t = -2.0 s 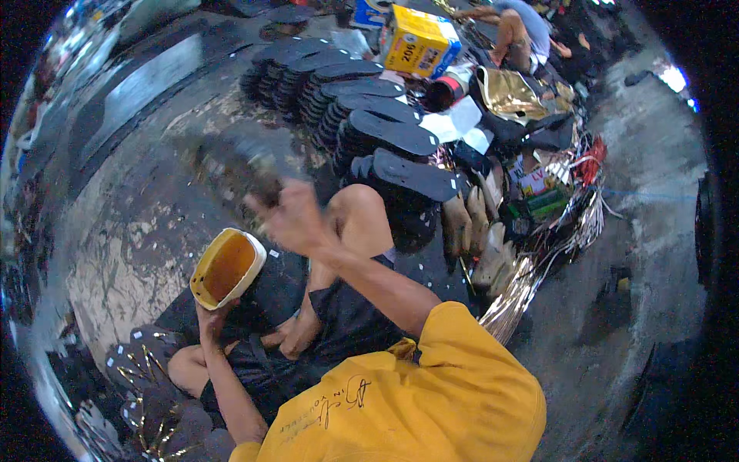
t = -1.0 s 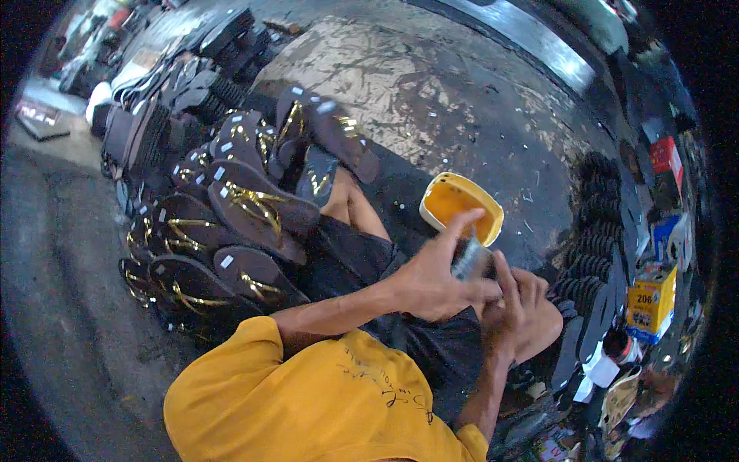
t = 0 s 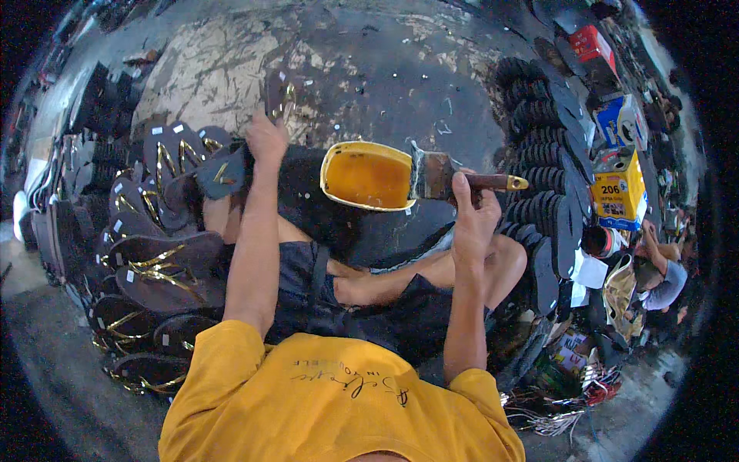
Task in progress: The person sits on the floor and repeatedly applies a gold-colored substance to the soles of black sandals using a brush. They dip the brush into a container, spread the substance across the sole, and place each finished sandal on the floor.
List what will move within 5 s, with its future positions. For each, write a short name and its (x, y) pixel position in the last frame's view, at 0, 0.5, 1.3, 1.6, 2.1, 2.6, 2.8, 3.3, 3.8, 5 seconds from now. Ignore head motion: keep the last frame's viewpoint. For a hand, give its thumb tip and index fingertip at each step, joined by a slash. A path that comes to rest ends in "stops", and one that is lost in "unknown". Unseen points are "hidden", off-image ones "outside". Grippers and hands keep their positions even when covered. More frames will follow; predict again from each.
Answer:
brush with brown and yellow handle: (462, 180) (388, 177) (465, 180) (383, 162) (436, 181) (416, 264) (336, 316) (414, 266) (413, 223) (441, 245)
black sandal with gold straps: (278, 98) (265, 220) (290, 206) (328, 234) (339, 238) (350, 185) (348, 180) (350, 174) (361, 190) (348, 171)
left hand: (282, 122)/(266, 115) (240, 240)/(227, 219) (260, 223)/(298, 212) (290, 234)/(325, 221) (288, 244)/(331, 232) (306, 197)/(339, 191) (309, 187)/(336, 172) (315, 193)/(346, 175) (314, 180)/(344, 166) (333, 200)/(351, 184)
right hand: (458, 176)/(458, 172) (393, 178)/(403, 171) (466, 174)/(456, 168) (354, 188)/(368, 171) (408, 183)/(427, 165) (351, 281)/(353, 264) (335, 293)/(337, 269) (356, 269)/(377, 261) (392, 223)/(406, 209) (396, 239)/(411, 232)

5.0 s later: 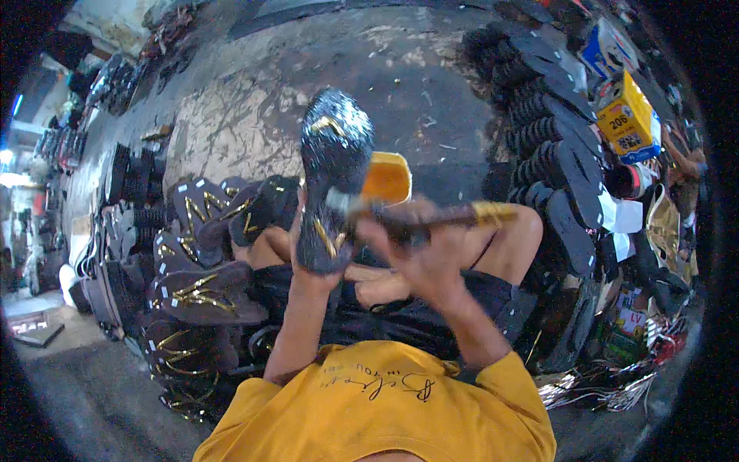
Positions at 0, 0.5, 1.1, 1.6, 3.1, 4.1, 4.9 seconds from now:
brush with brown and yellow handle: (416, 216) (504, 93) (475, 119) (390, 176) (452, 128) (393, 243) (412, 233)
black sandal with gold straps: (331, 179) (295, 123) (310, 64) stops
black sandal with gold straps: (260, 210) hidden hidden (253, 181) (339, 225) (336, 175) (321, 158)
left hand: (325, 205)/(341, 190) (268, 143)/(286, 127) (282, 90)/(278, 90) (262, 215)/(243, 196) (292, 253)/(331, 236) (309, 183)/(332, 165) (292, 174)/(311, 149)
right hand: (371, 220)/(384, 212) (459, 86)/(470, 87) (465, 115)/(464, 119) (391, 179)/(398, 172) (387, 162)/(403, 147) (353, 257)/(359, 239) (360, 232)/(380, 223)

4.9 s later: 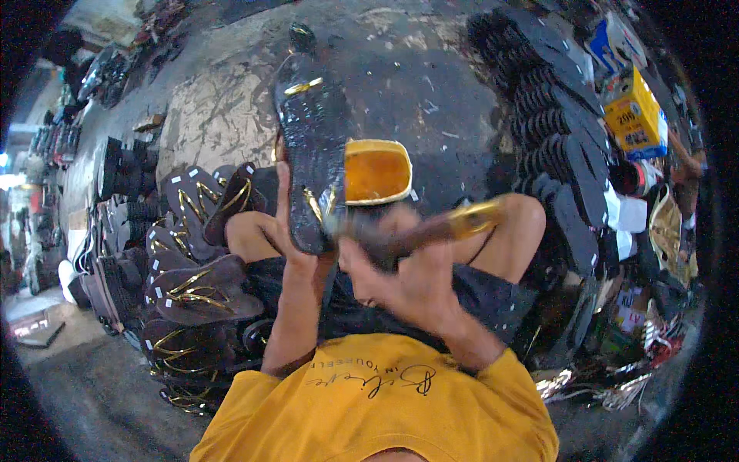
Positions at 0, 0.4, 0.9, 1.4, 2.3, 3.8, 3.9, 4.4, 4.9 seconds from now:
brush with brown and yellow handle: (410, 234) (379, 239) (431, 174) (511, 137) (393, 154) (356, 197) (345, 259) (447, 161) (381, 251)
black sandal with gold straps: (312, 152) (331, 157) (340, 169) (291, 21) (336, 38) stops
black sandal with gold straps: (229, 202) (229, 202) (229, 202) (235, 196) (242, 191) (314, 228) (317, 217) (336, 207) (321, 170)
left hand: (281, 169)/(301, 141) (296, 178)/(327, 158) (306, 185)/(334, 161) (273, 28)/(280, 20) (235, 205)/(222, 191) (280, 247)/(311, 233) (276, 239)/(309, 222) (293, 217)/(327, 209) (290, 187)/(317, 171)
right hand: (355, 235)/(376, 223) (352, 218)/(372, 199) (363, 195)/(382, 180) (460, 127)/(472, 134) (388, 163)/(397, 155) (326, 192)/(326, 175) (339, 227)/(337, 209) (379, 181)/(392, 163) (318, 289)/(321, 258)

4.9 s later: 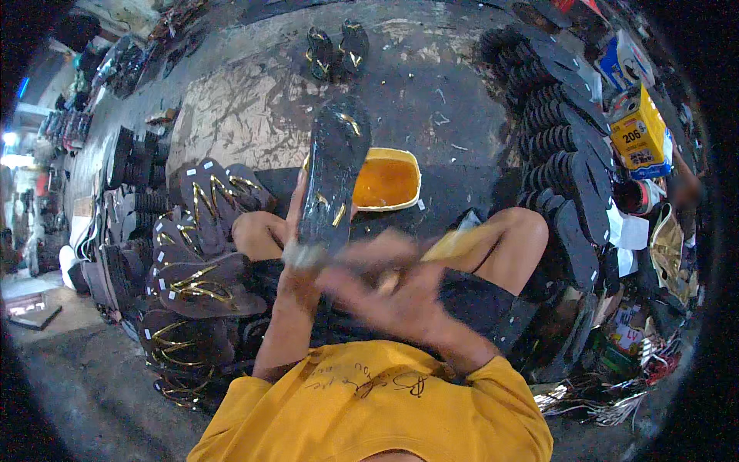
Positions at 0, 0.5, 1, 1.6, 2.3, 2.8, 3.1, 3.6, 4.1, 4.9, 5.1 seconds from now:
brush with brown and yellow handle: (387, 256) (406, 202) (407, 267) (435, 205) (522, 131) (494, 136) (515, 135) (398, 180) (459, 180) (357, 240) (397, 156)
black sandal with gold straps: (333, 176) (339, 172) (331, 166) (340, 173) (320, 52) (382, 49) stops
black sandal with gold straps: hidden hidden hidden hidden hidden hidden (203, 187) (200, 200) (268, 241) (313, 220) (321, 236)
left hand: (301, 191)/(327, 177) (301, 202)/(334, 183) (292, 181)/(320, 164) (301, 192)/(338, 177) (297, 78)/(309, 67) (373, 57)/(378, 59) (300, 113)/(292, 108) (214, 208)/(207, 212) (273, 259)/(269, 247) (275, 242)/(310, 223) (283, 248)/(324, 235)
right hand: (323, 290)/(328, 261) (339, 236)/(358, 219) (368, 276)/(366, 257) (363, 247)/(377, 235) (490, 110)/(495, 114) (468, 125)/(478, 130) (506, 124)/(499, 126) (395, 180)/(407, 173) (436, 190)/(447, 196) (341, 228)/(345, 216) (374, 154)/(391, 142)

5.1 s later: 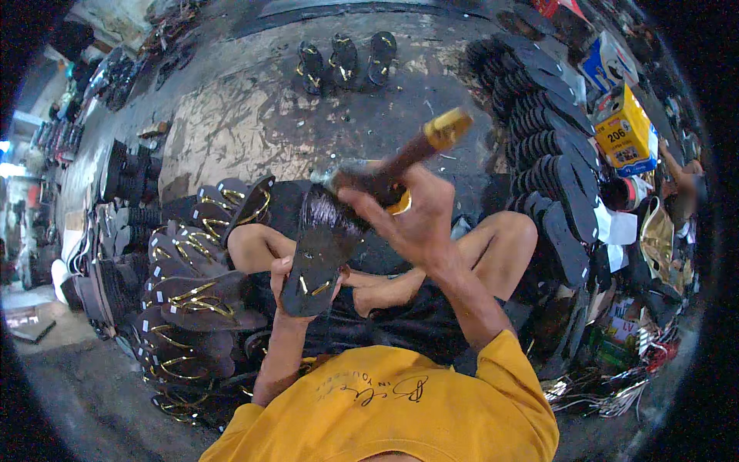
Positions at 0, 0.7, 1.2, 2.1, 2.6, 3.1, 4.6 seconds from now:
brush with brown and yellow handle: (395, 165) (340, 302) (386, 204) (413, 143) (516, 143) (523, 143) (354, 149)
black sandal with gold straps: (323, 243) (324, 194) (326, 182) (350, 193) (399, 38) (423, 59) (423, 59)
black sandal with gold straps: (251, 208) (251, 208) (251, 208) (251, 208) (251, 208) (251, 208) (336, 239)
left hand: (284, 256)/(324, 243) (295, 206)/(322, 191) (287, 206)/(321, 188) (300, 206)/(342, 195) (397, 47)/(398, 48) (315, 128)/(302, 102) (299, 252)/(329, 242)
right hand: (373, 163)/(390, 151) (320, 292)/(321, 260) (333, 218)/(348, 202) (372, 173)/(387, 158) (491, 134)/(495, 140) (509, 135)/(510, 140) (336, 187)/(345, 169)

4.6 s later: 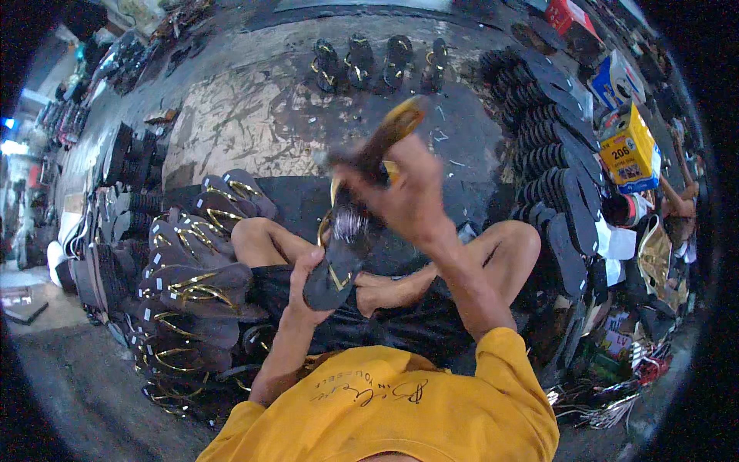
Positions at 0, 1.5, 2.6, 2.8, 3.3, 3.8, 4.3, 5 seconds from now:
brush with brown and yellow handle: (372, 148) (430, 202) (454, 186) (356, 309) (504, 127) (476, 146) (409, 171) (449, 196)
black sandal with gold straps: (344, 237) (352, 167) (360, 170) (358, 163) (274, 66) (285, 81) (290, 71) (290, 71)
black sandal with gold straps: (249, 193) (249, 193) (249, 193) (249, 193) (249, 193) (249, 193) (244, 191) (277, 257)
left hand: (307, 247)/(338, 239) (312, 193)/(335, 169) (318, 192)/(347, 175) (324, 192)/(348, 176) (252, 96)/(268, 87) (279, 86)/(282, 86) (255, 187)/(244, 197) (293, 283)/(288, 258)
right hand: (351, 184)/(362, 166) (371, 224)/(385, 214) (395, 205)/(407, 199) (366, 287)/(371, 270) (472, 113)/(477, 114) (468, 138)/(472, 148) (404, 176)/(411, 173) (445, 193)/(450, 197)

